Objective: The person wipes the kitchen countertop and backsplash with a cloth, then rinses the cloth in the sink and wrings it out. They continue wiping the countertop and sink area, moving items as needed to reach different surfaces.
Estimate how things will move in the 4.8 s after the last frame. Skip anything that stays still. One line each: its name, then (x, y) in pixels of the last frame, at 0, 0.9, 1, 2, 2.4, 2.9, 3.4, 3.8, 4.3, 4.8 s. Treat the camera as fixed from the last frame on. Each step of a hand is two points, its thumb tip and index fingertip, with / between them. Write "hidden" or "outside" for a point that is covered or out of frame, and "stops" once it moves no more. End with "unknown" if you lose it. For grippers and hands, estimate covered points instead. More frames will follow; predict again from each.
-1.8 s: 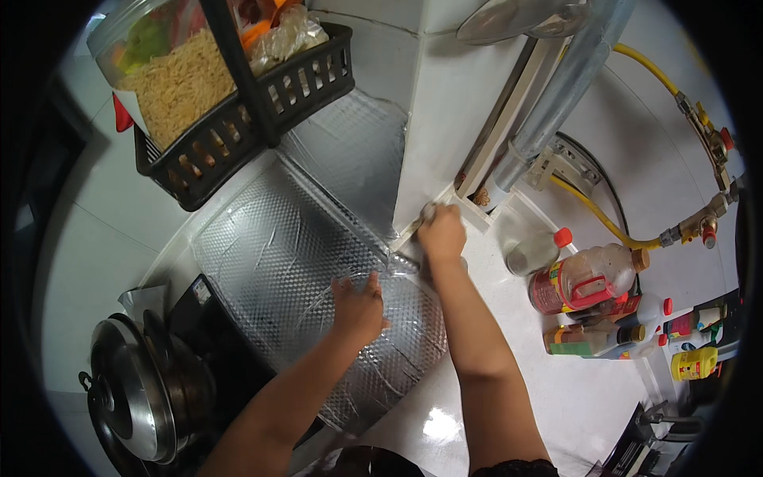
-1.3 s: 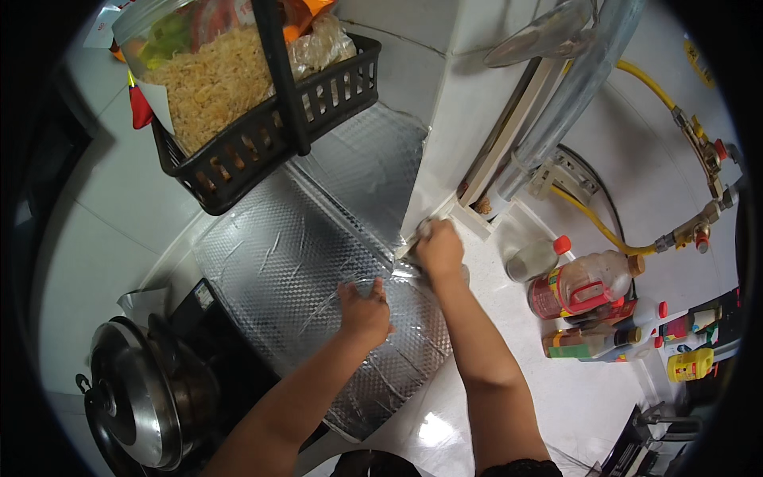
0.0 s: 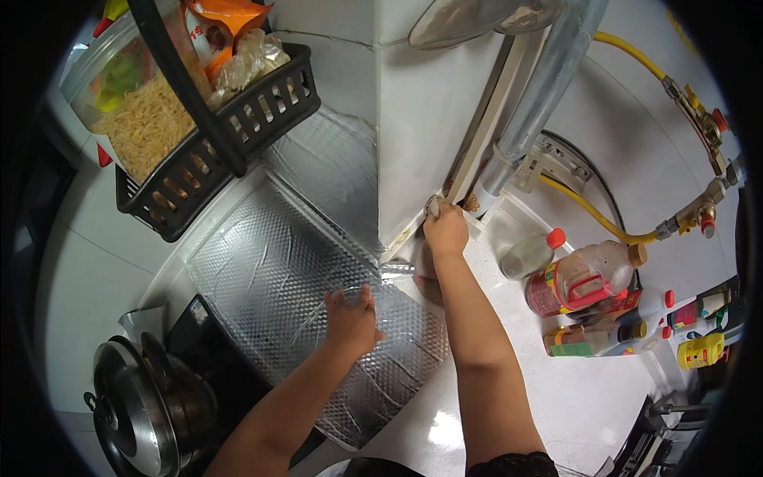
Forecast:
pinkish-gray cleaning cloth: (429, 244) (451, 269) (453, 269) (458, 262) (454, 234) (452, 231) (458, 232) (454, 230) (459, 230) (460, 229)
right hand: (425, 218)/(429, 209) (451, 219)/(455, 214) (455, 222)/(458, 216) (465, 232)/(465, 231) (455, 227)/(457, 221) (458, 229)/(456, 219) (460, 234)/(461, 224) (459, 230)/(459, 222) (462, 238)/(466, 224) (463, 239)/(466, 227)

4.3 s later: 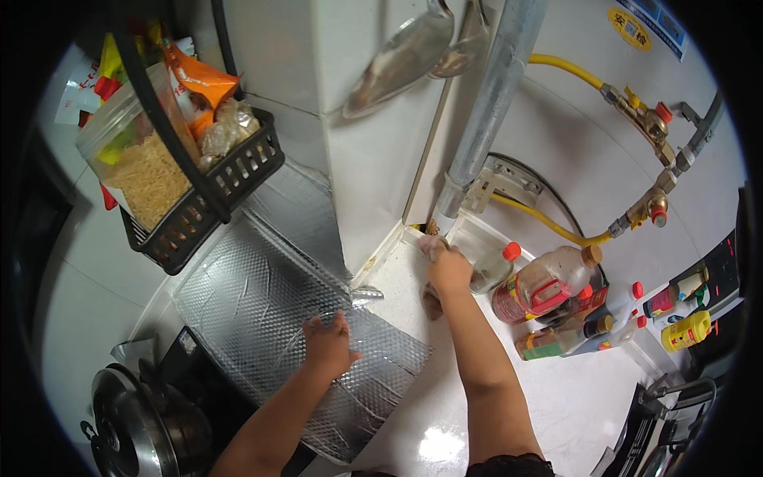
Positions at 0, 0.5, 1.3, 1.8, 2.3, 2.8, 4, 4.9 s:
pinkish-gray cleaning cloth: (432, 253) (433, 252) (395, 251) (382, 272) (373, 277) (371, 283) (394, 256) (408, 305)
right hand: (434, 260)/(437, 247) (435, 261)/(438, 250) (381, 265)/(388, 250) (380, 259)/(386, 253) (371, 268)/(373, 265) (369, 269)/(376, 272) (390, 245)/(392, 251) (364, 274)/(367, 277)

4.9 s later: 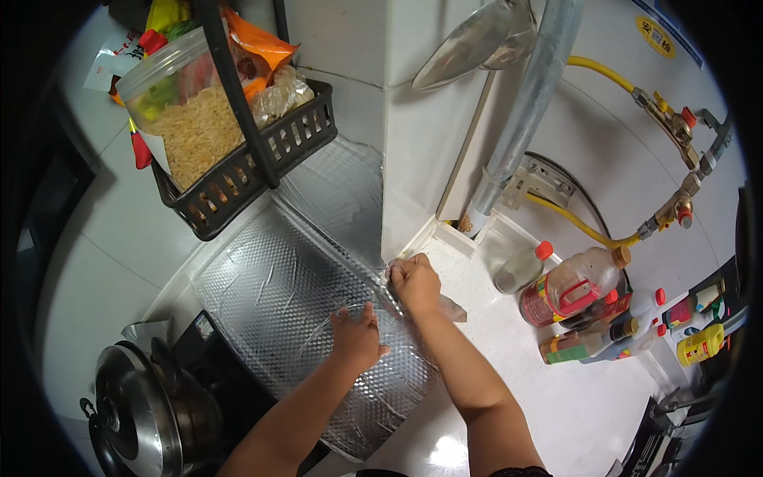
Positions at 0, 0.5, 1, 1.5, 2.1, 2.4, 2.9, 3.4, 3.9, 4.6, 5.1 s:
pinkish-gray cleaning cloth: (439, 301) (426, 267) (415, 271) (425, 279) (427, 285) (437, 288) (439, 287) (438, 286) (439, 286) (426, 291) (422, 291)
right hand: (396, 266)/(398, 269) (420, 241)/(425, 249) (414, 250)/(416, 256) (424, 239)/(430, 243) (418, 247)/(424, 256) (415, 250)/(432, 254) (421, 247)/(431, 252) (418, 247)/(430, 251) (419, 246)/(430, 251) (412, 250)/(420, 255) (411, 253)/(418, 260)

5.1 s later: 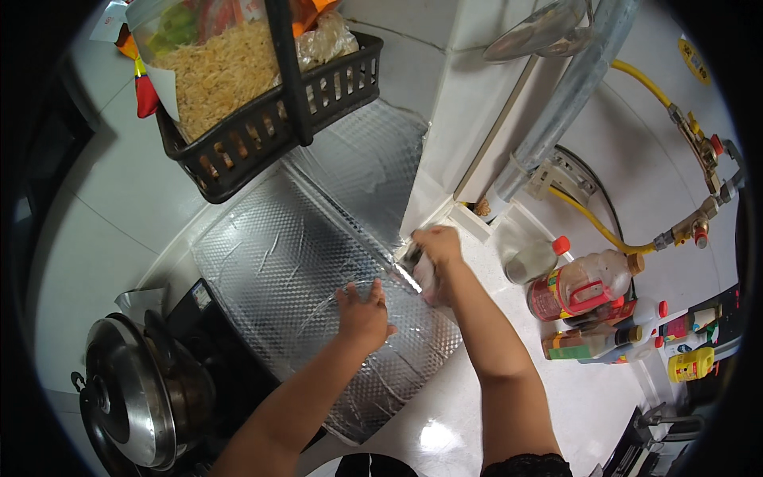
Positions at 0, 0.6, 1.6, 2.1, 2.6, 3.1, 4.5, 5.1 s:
pinkish-gray cleaning cloth: (427, 272) (432, 278) (426, 280) (414, 260) (420, 246) (440, 292) (428, 255) (421, 261)
right hand: (419, 231)/(425, 239) (416, 237)/(425, 245) (417, 239)/(424, 246) (416, 240)/(418, 239) (419, 231)/(421, 234) (407, 251)/(407, 251) (424, 279)/(419, 256) (423, 271)/(419, 254)

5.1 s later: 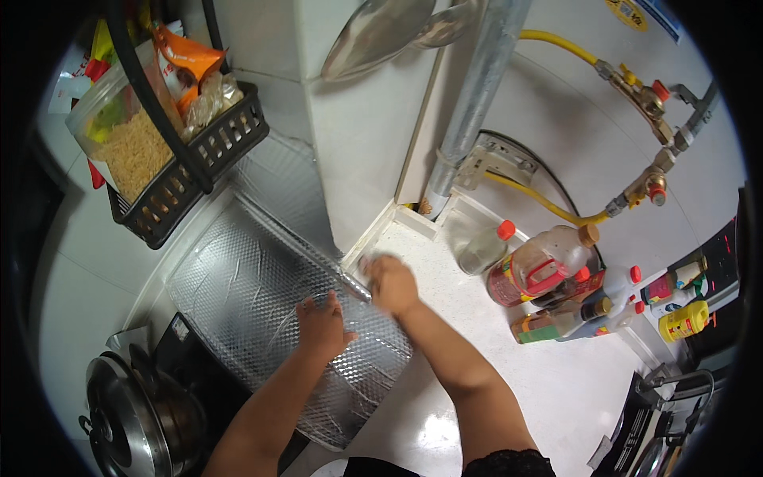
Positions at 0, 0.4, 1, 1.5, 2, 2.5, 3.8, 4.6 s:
pinkish-gray cleaning cloth: (373, 268) (394, 249) (503, 366) (505, 398) (426, 424) (516, 434) (539, 419) (507, 409)
left hand: (353, 336)/(332, 306) (351, 336)/(331, 302) (351, 340)/(339, 307) (353, 412)/(349, 388) (349, 414)/(346, 387) (412, 451)/(414, 416) stops
right hand: (376, 277)/(371, 262) (384, 273)/(377, 255) (483, 384)/(490, 360) (481, 405)/(491, 388) (422, 432)/(426, 417) (511, 441)/(512, 436) (534, 416)/(542, 416) (488, 419)/(500, 420)

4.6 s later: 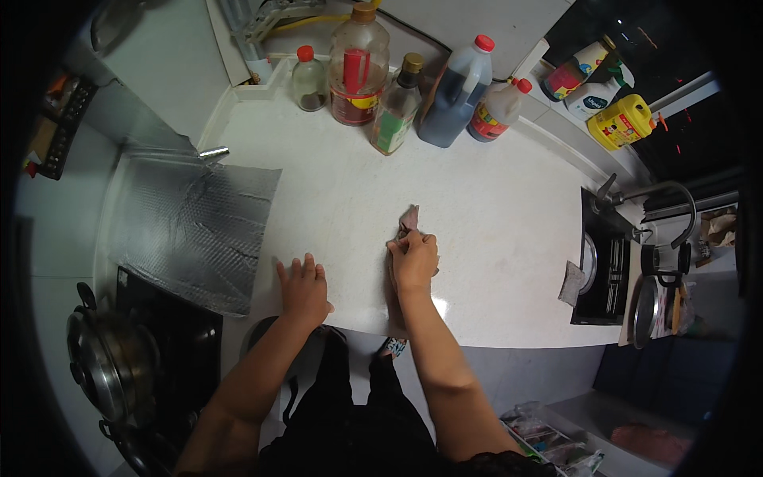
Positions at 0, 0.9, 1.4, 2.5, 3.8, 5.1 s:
pinkish-gray cleaning cloth: (409, 234) (393, 204) (428, 215) (345, 174) (293, 177) (504, 311)
left hand: (329, 306)/(316, 268) (332, 308)/(318, 270) (329, 309)/(315, 268) (281, 274)/(261, 238) (275, 272)/(257, 240) (331, 304)/(319, 271)
right hand: (393, 251)/(406, 248) (375, 213)/(388, 212) (419, 207)/(422, 203) (339, 173)/(344, 170) (280, 202)/(283, 194) (496, 341)/(496, 324)

